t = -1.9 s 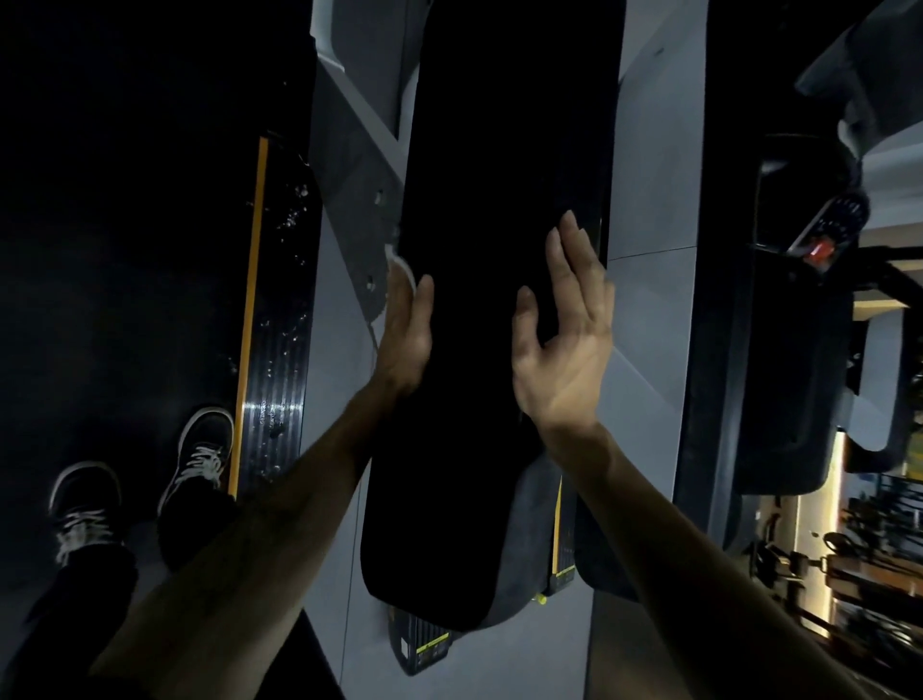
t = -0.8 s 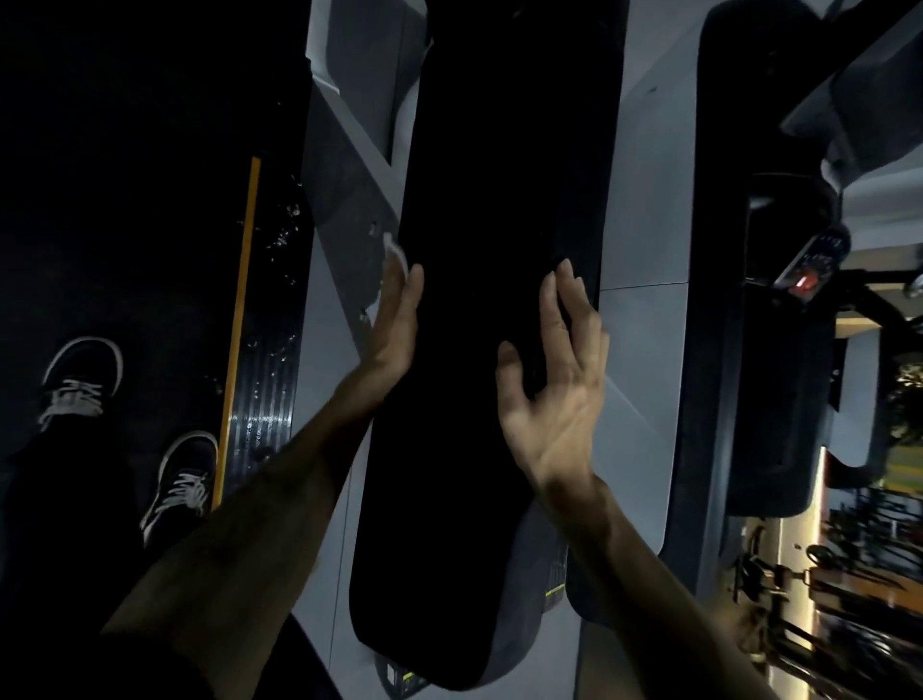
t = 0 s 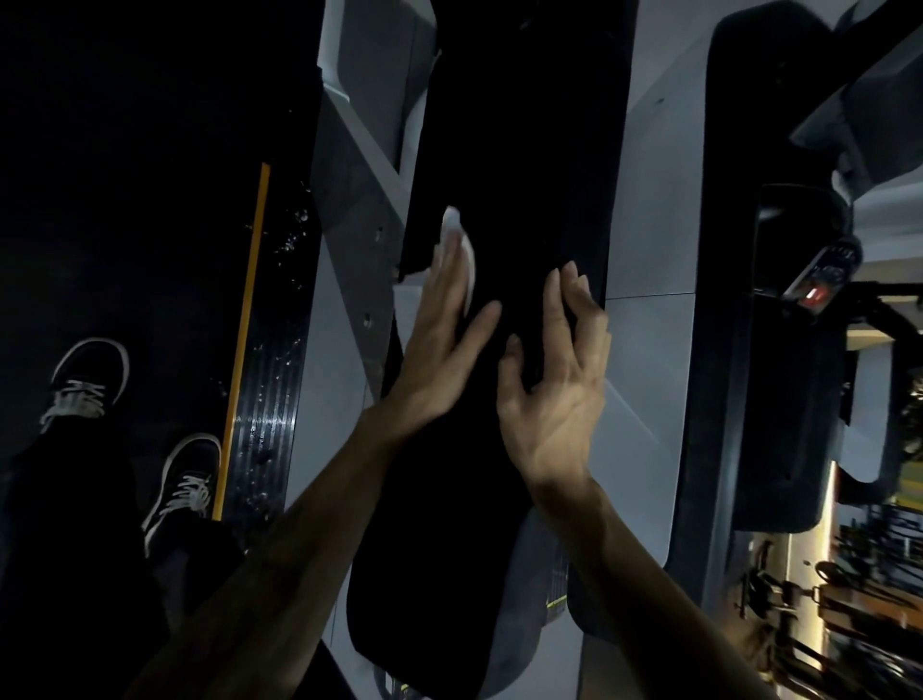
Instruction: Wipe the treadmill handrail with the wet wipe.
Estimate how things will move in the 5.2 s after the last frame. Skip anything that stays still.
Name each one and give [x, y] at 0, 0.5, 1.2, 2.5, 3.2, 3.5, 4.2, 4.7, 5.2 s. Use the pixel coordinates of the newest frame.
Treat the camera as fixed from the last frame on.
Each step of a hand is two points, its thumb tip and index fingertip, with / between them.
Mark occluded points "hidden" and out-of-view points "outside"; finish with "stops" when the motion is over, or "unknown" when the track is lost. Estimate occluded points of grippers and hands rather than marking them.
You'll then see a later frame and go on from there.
white wet wipe: [436, 271] [433, 289] [466, 250] [479, 174] [459, 172] [474, 247] [480, 174] [449, 233] [439, 240]
left hand: [493, 303]/[457, 236] [488, 317]/[456, 254] [506, 285]/[490, 225] [524, 199]/[505, 143] [514, 170]/[480, 121] [518, 277]/[507, 215] [523, 196]/[504, 141] [497, 254]/[471, 196] [487, 259]/[459, 204]
right hand: [522, 335]/[560, 275] [523, 333]/[561, 277] [533, 329]/[563, 275] [564, 346]/[564, 284] [562, 271]/[573, 215] [560, 283]/[570, 224] [539, 276]/[561, 214] [536, 276]/[555, 216] [532, 276]/[547, 216]

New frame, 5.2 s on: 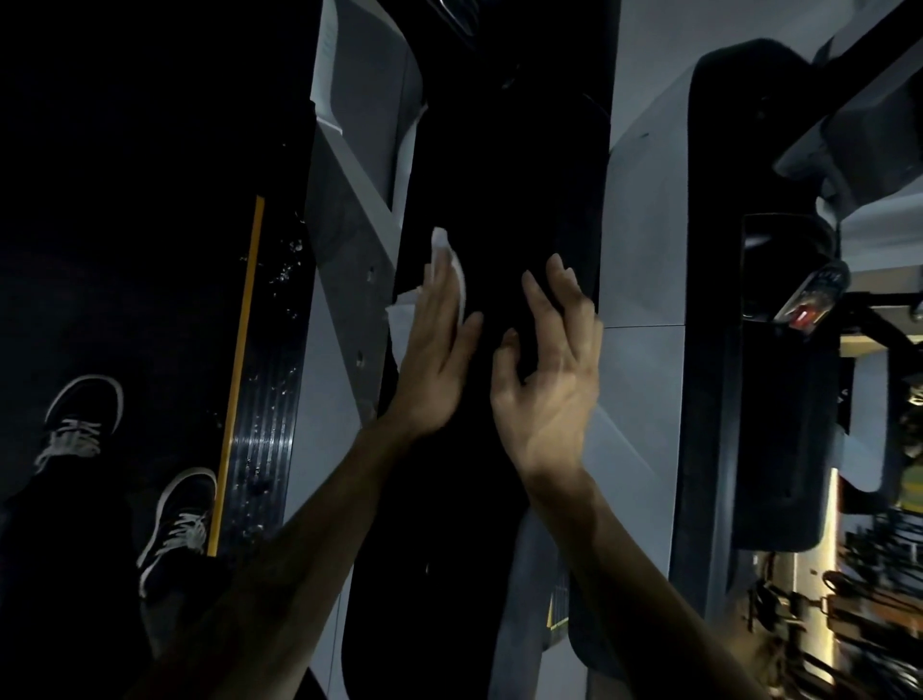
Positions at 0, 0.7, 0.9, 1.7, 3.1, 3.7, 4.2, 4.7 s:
white wet wipe: [427, 294] [425, 242] [402, 249] [413, 258] [405, 207] [420, 224] [439, 202] [476, 151]
left hand: [474, 313]/[446, 259] [465, 254]/[437, 206] [433, 245]/[406, 226] [452, 262]/[426, 222] [439, 197]/[413, 182] [469, 225]/[432, 184] [483, 216]/[453, 164] [521, 157]/[501, 98]
right hand: [518, 334]/[532, 275] [514, 333]/[526, 277] [517, 332]/[528, 276] [518, 332]/[526, 280] [529, 312]/[519, 269] [539, 314]/[534, 262] [551, 317]/[549, 260] [568, 325]/[566, 251]

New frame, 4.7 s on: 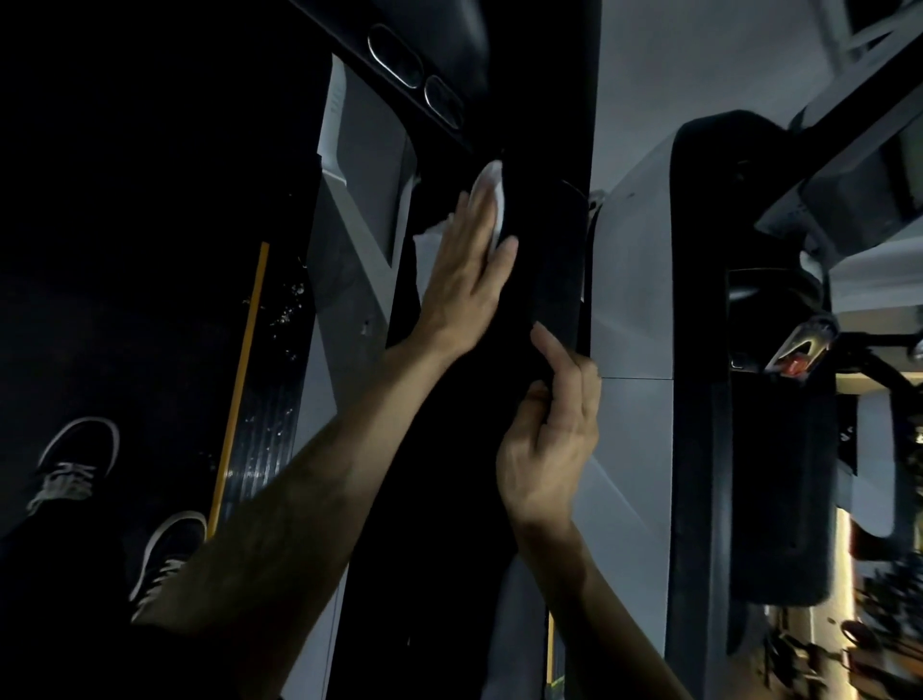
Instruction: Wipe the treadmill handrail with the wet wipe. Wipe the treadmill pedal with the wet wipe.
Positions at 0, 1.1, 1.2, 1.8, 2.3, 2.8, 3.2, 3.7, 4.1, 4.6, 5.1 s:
white wet wipe: [461, 228] [480, 255] [477, 267] [447, 308] [341, 319] hidden hidden hidden hidden hidden hidden
left hand: [503, 236]/[485, 181] [468, 278]/[479, 251] [463, 288]/[480, 261] [432, 335]/[472, 293] [331, 348]/[365, 284] unknown
right hand: [547, 397]/[544, 328] [527, 388]/[540, 330] [521, 384]/[542, 330] [489, 388]/[544, 325] [367, 423]/[453, 304] unknown

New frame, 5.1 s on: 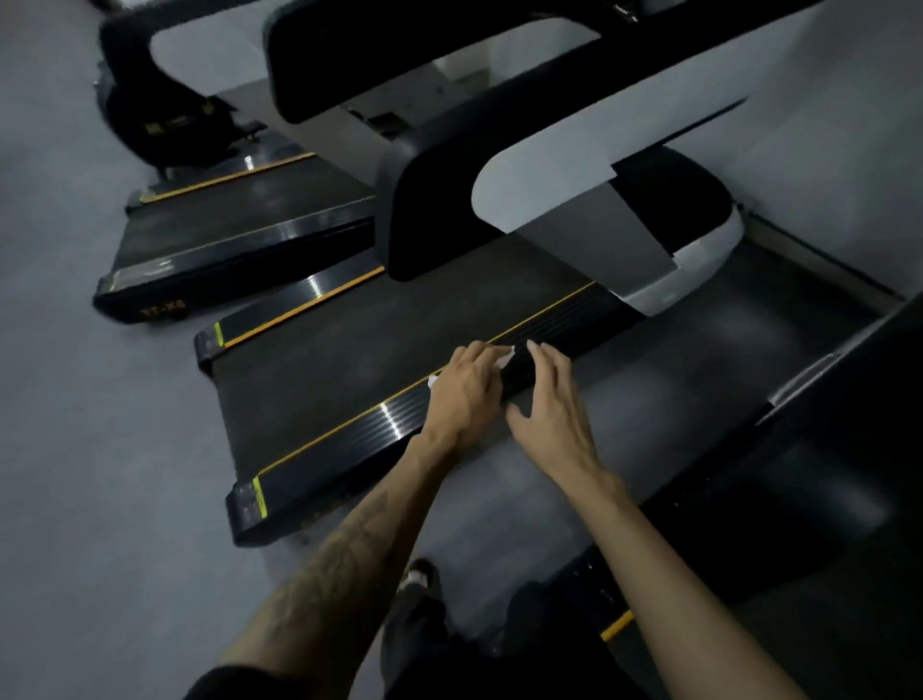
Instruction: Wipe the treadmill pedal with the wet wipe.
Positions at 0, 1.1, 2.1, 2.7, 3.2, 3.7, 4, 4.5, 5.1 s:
white wet wipe: [490, 361] [511, 323] [703, 314] [728, 393] [747, 419] [744, 434] [744, 436] [747, 436] [757, 426]
left hand: [493, 365]/[504, 346] [504, 325]/[526, 319] [695, 316]/[714, 315] [719, 393]/[738, 395] [733, 421]/[755, 427] [731, 414]/[748, 414] [732, 424]/[754, 418] [733, 427]/[762, 416] [732, 425]/[762, 416]
right hand: [506, 411]/[530, 348] [520, 361]/[568, 331] [679, 338]/[726, 329] [710, 412]/[742, 410] [737, 428]/[760, 425] [765, 445]/[771, 438] [737, 439]/[755, 440] [746, 437]/[765, 435] [740, 417]/[764, 427]

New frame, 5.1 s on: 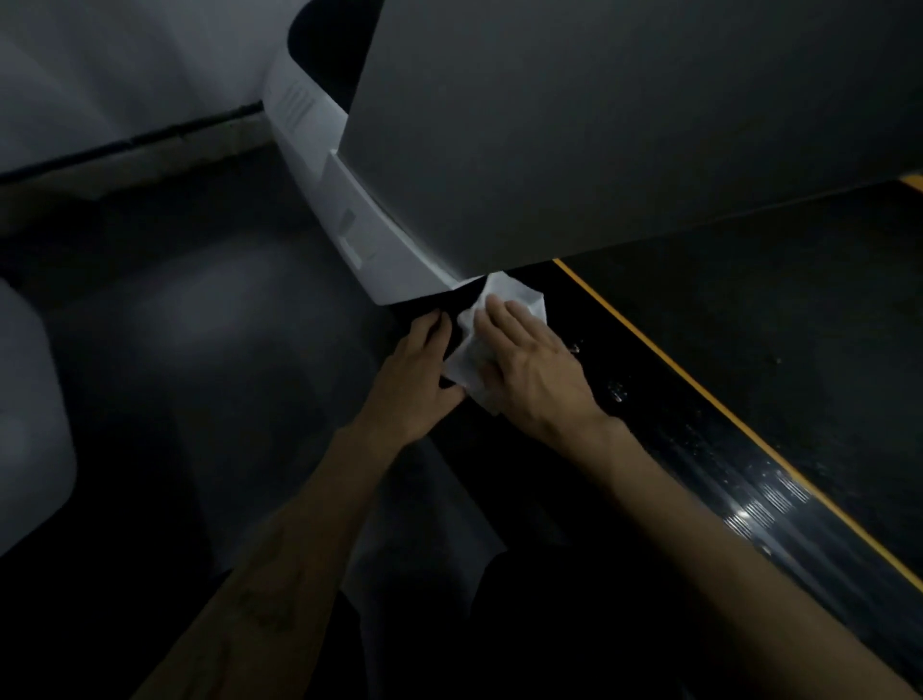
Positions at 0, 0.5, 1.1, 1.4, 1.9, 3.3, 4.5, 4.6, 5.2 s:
white wet wipe: [493, 335] [489, 314] [504, 319] [502, 310] [521, 303] [523, 283] [531, 271] [544, 274] [533, 286]
left hand: [467, 387]/[450, 318] [477, 391]/[451, 312] [495, 390]/[449, 310] [501, 405]/[449, 310] [514, 403]/[449, 309] [515, 398]/[444, 306] [512, 397]/[444, 309] [512, 398]/[444, 309] [506, 385]/[444, 305]
right hand: [474, 365]/[484, 322] [456, 347]/[457, 309] [479, 336]/[492, 296] [487, 312]/[488, 285] [508, 314]/[515, 280] [509, 299]/[512, 266] [510, 283]/[519, 256] [507, 294]/[529, 267] [497, 313]/[518, 272]

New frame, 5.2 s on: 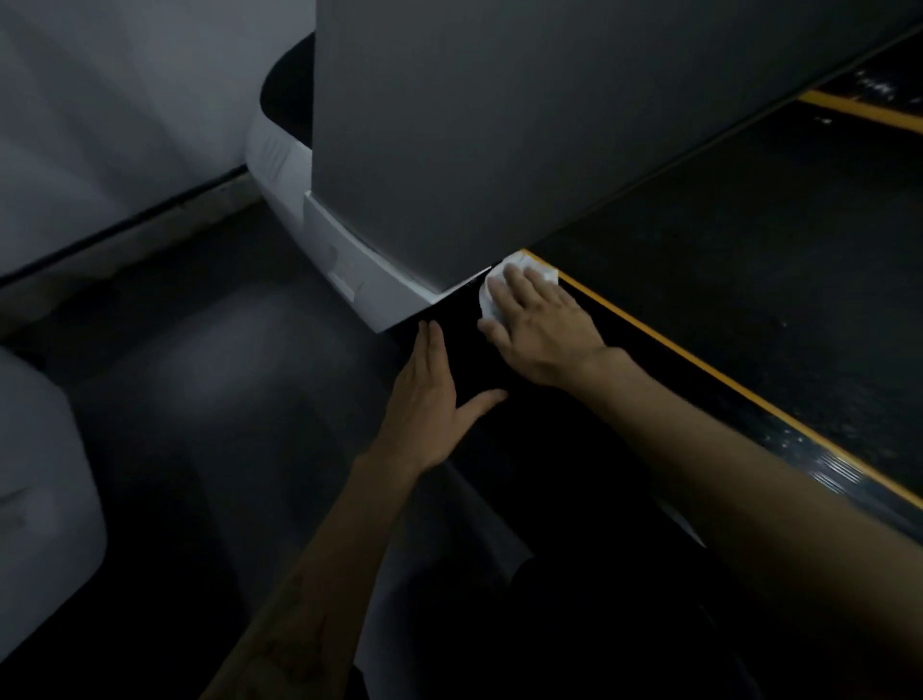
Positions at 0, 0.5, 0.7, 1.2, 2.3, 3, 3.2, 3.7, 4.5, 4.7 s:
white wet wipe: [515, 287] [535, 287] [544, 298] [539, 292] [533, 293] [541, 305] [548, 330] [536, 316] [538, 313] [539, 327]
left hand: [502, 390]/[430, 320] [507, 391]/[445, 314] [498, 394]/[447, 317] [505, 393]/[459, 318] [500, 384]/[469, 318] [495, 380]/[469, 316] [492, 381]/[467, 319] [494, 380]/[469, 318] [485, 372]/[467, 318] [482, 375]/[467, 318]
right hand: [482, 319]/[499, 277] [509, 310]/[521, 272] [500, 330]/[524, 292] [512, 309]/[529, 277] [515, 310]/[522, 281] [526, 324]/[533, 303] [521, 345]/[542, 330] [511, 333]/[520, 297] [516, 332]/[533, 288] [516, 347]/[521, 312]

